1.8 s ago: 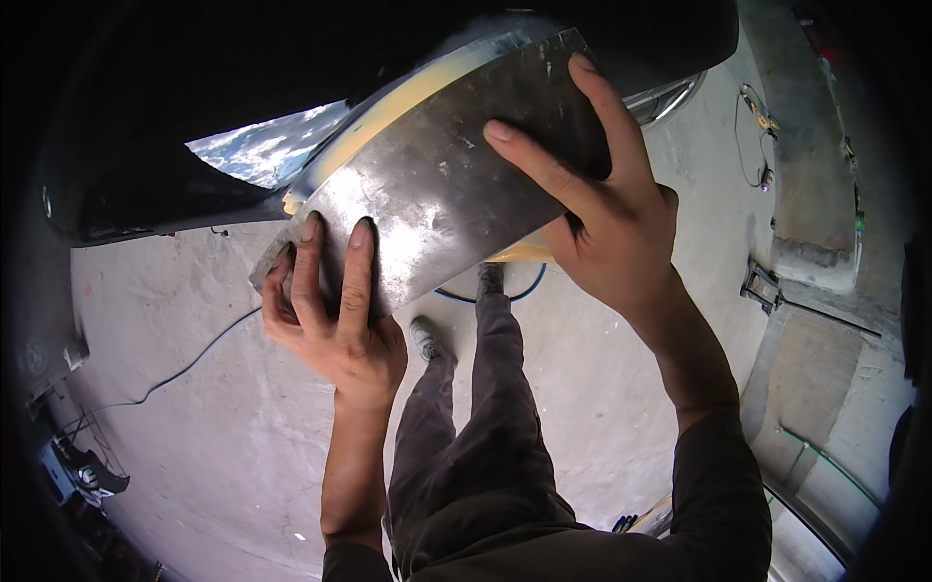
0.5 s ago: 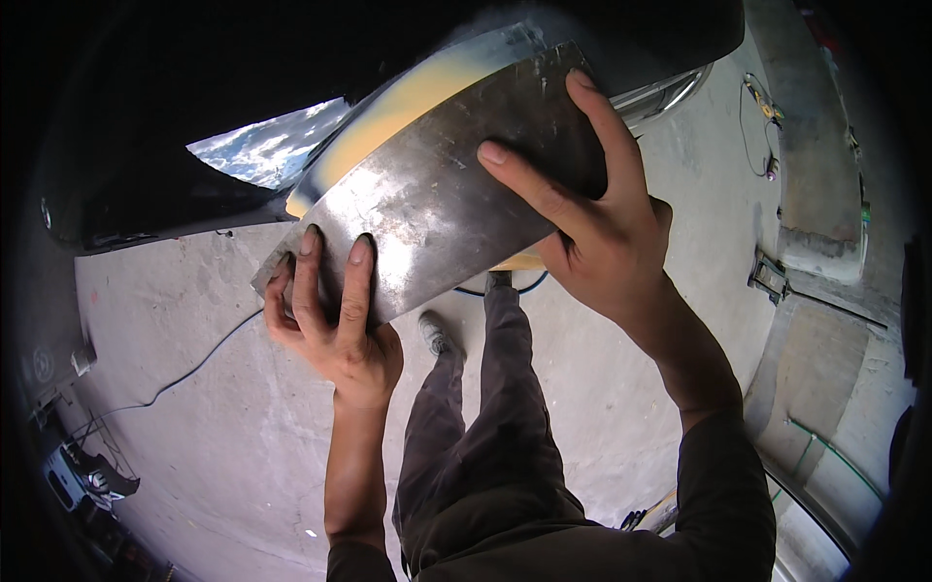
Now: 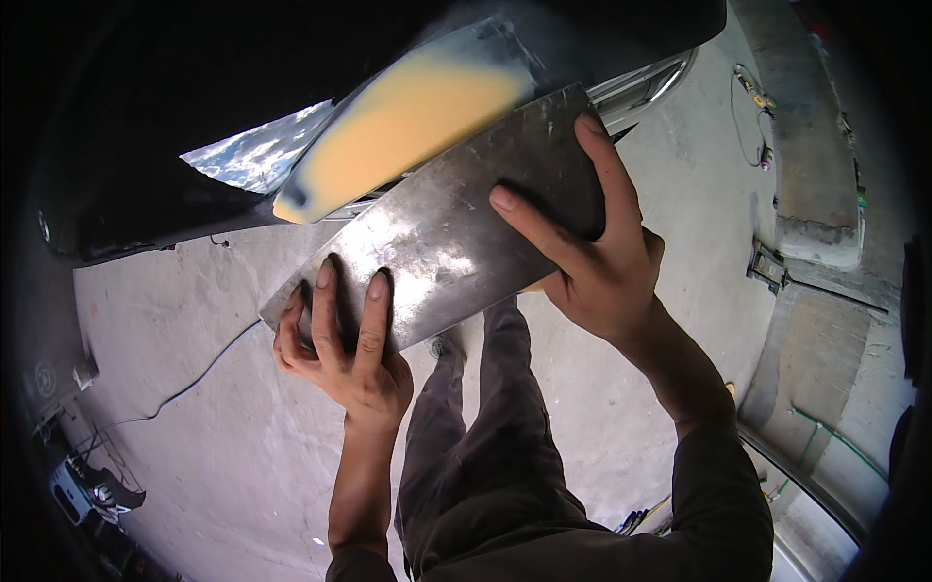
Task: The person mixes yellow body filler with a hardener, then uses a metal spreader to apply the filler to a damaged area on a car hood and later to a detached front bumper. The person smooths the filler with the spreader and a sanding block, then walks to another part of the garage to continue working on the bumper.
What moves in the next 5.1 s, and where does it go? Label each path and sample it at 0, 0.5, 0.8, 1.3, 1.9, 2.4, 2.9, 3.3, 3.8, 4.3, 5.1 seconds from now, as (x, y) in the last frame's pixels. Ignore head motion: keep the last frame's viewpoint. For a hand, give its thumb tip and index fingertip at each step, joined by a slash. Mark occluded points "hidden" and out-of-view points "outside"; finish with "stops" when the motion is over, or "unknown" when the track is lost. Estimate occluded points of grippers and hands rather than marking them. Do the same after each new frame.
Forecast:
long flexible steel spreader: (444, 233) (413, 180) (417, 187) (450, 225) (411, 176) (434, 205) (413, 189) (411, 173) (437, 204) (407, 185) (429, 202)
small beige putty scraper: (536, 287) (502, 242) (509, 247) (505, 246) (500, 245) (512, 256) (511, 256) (498, 242) (516, 259) (503, 254) (511, 259)
left hand: (370, 310)/(386, 272) (328, 322)/(328, 231) (338, 306)/(345, 238) (373, 314)/(391, 274) (321, 322)/(325, 235) (350, 288)/(373, 249) (325, 316)/(331, 255) (319, 301)/(323, 235) (357, 293)/(378, 254) (318, 327)/(326, 254) (342, 299)/(369, 255)
right hand: (542, 224)/(499, 196) (519, 154)/(445, 116) (523, 176)/(473, 139) (546, 220)/(505, 188) (518, 162)/(445, 120) (528, 210)/(491, 180) (529, 192)/(474, 152) (483, 189)/(449, 109) (533, 202)/(492, 174) (514, 183)/(451, 141) (535, 197)/(483, 171)

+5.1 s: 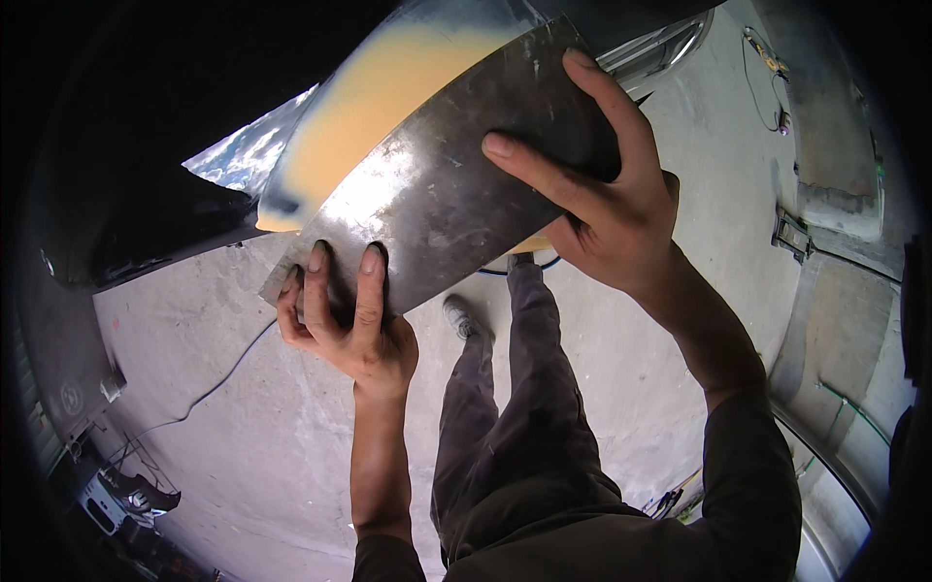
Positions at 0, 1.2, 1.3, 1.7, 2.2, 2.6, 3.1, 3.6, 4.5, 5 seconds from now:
long flexible steel spreader: (440, 186) (488, 352) (497, 355) (518, 338) (485, 324) (372, 346) (325, 351) (321, 335) (310, 358) (305, 332)
small beige putty scraper: (533, 243) (595, 342) (596, 357) (608, 377) (618, 345) (401, 226) (375, 281) (418, 351) (349, 253) (415, 293)
left hand: (357, 294)/(380, 248) (465, 388)/(471, 360) (475, 386)/(485, 363) (493, 368)/(502, 353) (455, 364)/(472, 356) (343, 373)/(364, 368) (305, 360)/(321, 361) (291, 368)/(320, 353) (289, 374)/(312, 355) (278, 367)/(307, 351)
right hand: (555, 173)/(495, 149) (611, 347)/(615, 327) (615, 360)/(618, 343) (609, 398)/(609, 380) (597, 380)/(581, 360) (378, 297)/(338, 264) (352, 333)/(318, 302) (400, 381)/(380, 351) (329, 297)/(292, 261) (411, 325)/(420, 295)

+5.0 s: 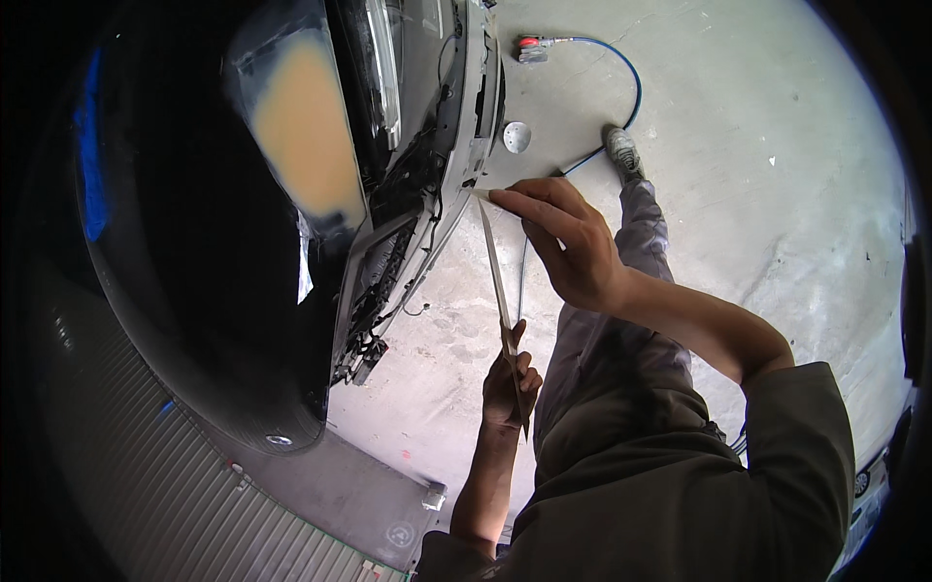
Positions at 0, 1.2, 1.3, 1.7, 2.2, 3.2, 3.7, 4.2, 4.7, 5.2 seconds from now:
long flexible steel spreader: (504, 313) (544, 312) (551, 302) (570, 246) (575, 138) (608, 111) (676, 80) (684, 72) (617, 86) (613, 113)
small beige putty scraper: (498, 201) (345, 40) (346, 28) (527, 63) (688, 149) (787, 192) hidden hidden hidden (819, 55)
left hand: (502, 355)/(521, 325) (538, 328)/(553, 301) (547, 318)/(560, 291) (570, 283)/(581, 251) (614, 206)/(591, 164) (724, 147)/(657, 108) unknown
right hand: (528, 224)/(497, 197) (372, 59)/(344, 33) (379, 36)/(348, 16) (548, 39)/(511, 29) (684, 116)/(662, 90) (794, 175)/(780, 127) unknown

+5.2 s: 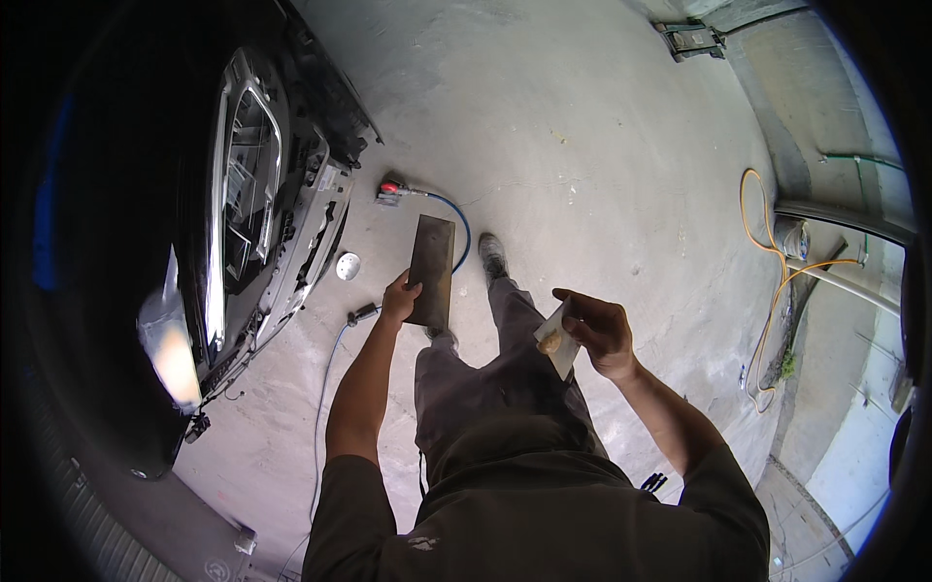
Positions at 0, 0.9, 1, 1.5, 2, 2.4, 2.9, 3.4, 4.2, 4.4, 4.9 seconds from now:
long flexible steel spreader: (431, 272) (479, 199) stops
small beige putty scraper: (559, 339) (531, 184) (518, 173) (501, 249) (530, 231) (620, 284) (635, 463) (573, 538) (631, 388) (648, 394) (685, 439)
short rectangular steel spreader: hidden hidden hidden (65, 138) hidden (508, 326) (551, 532) outside (667, 513) (675, 473) (688, 438)
left hand: (422, 283)/(417, 267) (242, 281)/(231, 270) (119, 244)/(116, 240) (66, 145)/(51, 179) unknown
right hand: (564, 323)/(557, 295) (530, 152)/(516, 152) (518, 147)/(494, 130) (515, 229)/(514, 173) (545, 211)/(550, 140) (660, 283)/(645, 285) (649, 456)/(636, 493) (598, 533)/(582, 548) (637, 383)/(616, 359) (645, 387)/(626, 369) (700, 420)/(702, 445)

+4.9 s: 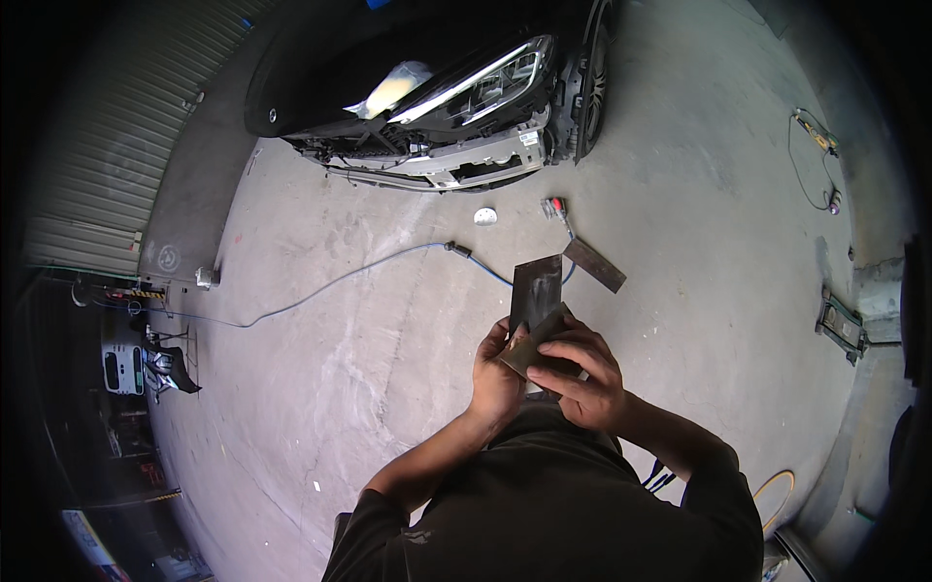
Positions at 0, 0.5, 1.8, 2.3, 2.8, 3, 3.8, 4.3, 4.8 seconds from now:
small beige putty scraper: (533, 351) (552, 325) (321, 334) (224, 337) (220, 352) (213, 362) (194, 384) (167, 383) (157, 362)
short rectangular steel spreader: (536, 303) (508, 328) (250, 334) (214, 334) (193, 372) (184, 387) (175, 394) (157, 388) (145, 374)
left hand: (519, 329)/(527, 324) (492, 352)/(502, 336) (280, 337)/(294, 331) (238, 354)/(241, 348) (218, 382)/(221, 374) (208, 396)/(210, 386) (188, 400)/(192, 397) (170, 393)/(171, 391) (154, 379)/(156, 377)
right hand: (557, 372)/(539, 368) (560, 364)/(541, 355) (315, 329)/(314, 307) (233, 337)/(221, 334) (227, 360)/(220, 365) (215, 358)/(211, 359) (192, 385)/(193, 383) (170, 382)/(165, 388) (156, 361)/(157, 362)

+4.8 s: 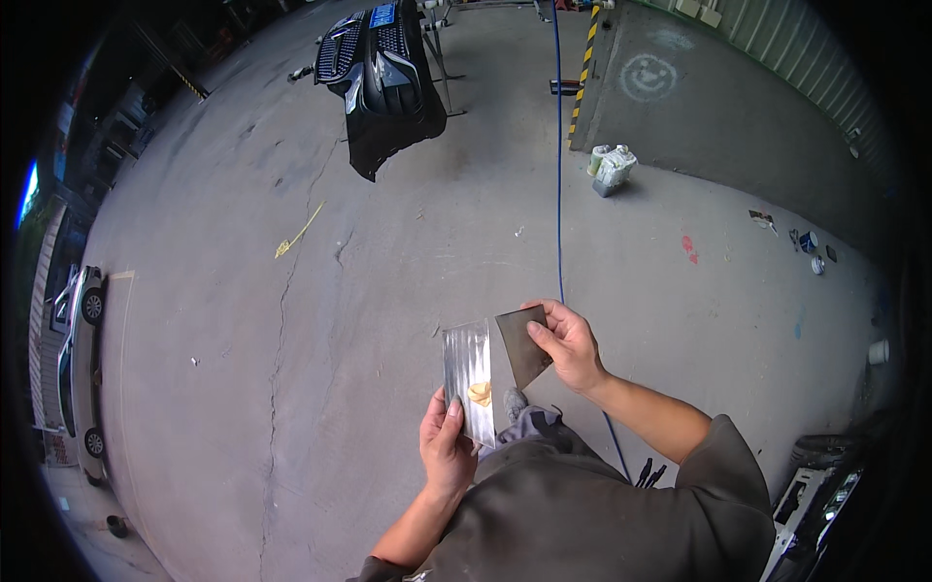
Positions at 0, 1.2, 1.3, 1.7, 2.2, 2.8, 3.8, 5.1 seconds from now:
small beige putty scraper: (526, 342) (504, 6) (500, 0) outside outside outside outside outside
short rectangular steel spreader: (469, 383) (471, 17) (470, 13) outside outside outside outside outside
left hand: (456, 405)/(462, 380) (459, 16)/(465, 18) (461, 12)/(466, 14) outside (467, 38)/(468, 45) (459, 6)/(465, 8) (380, 33)/(368, 40) (383, 32)/(376, 41)
right hand: (529, 334)/(519, 322) outside/(487, 9) outside/(485, 2) outside outside outside outside outside

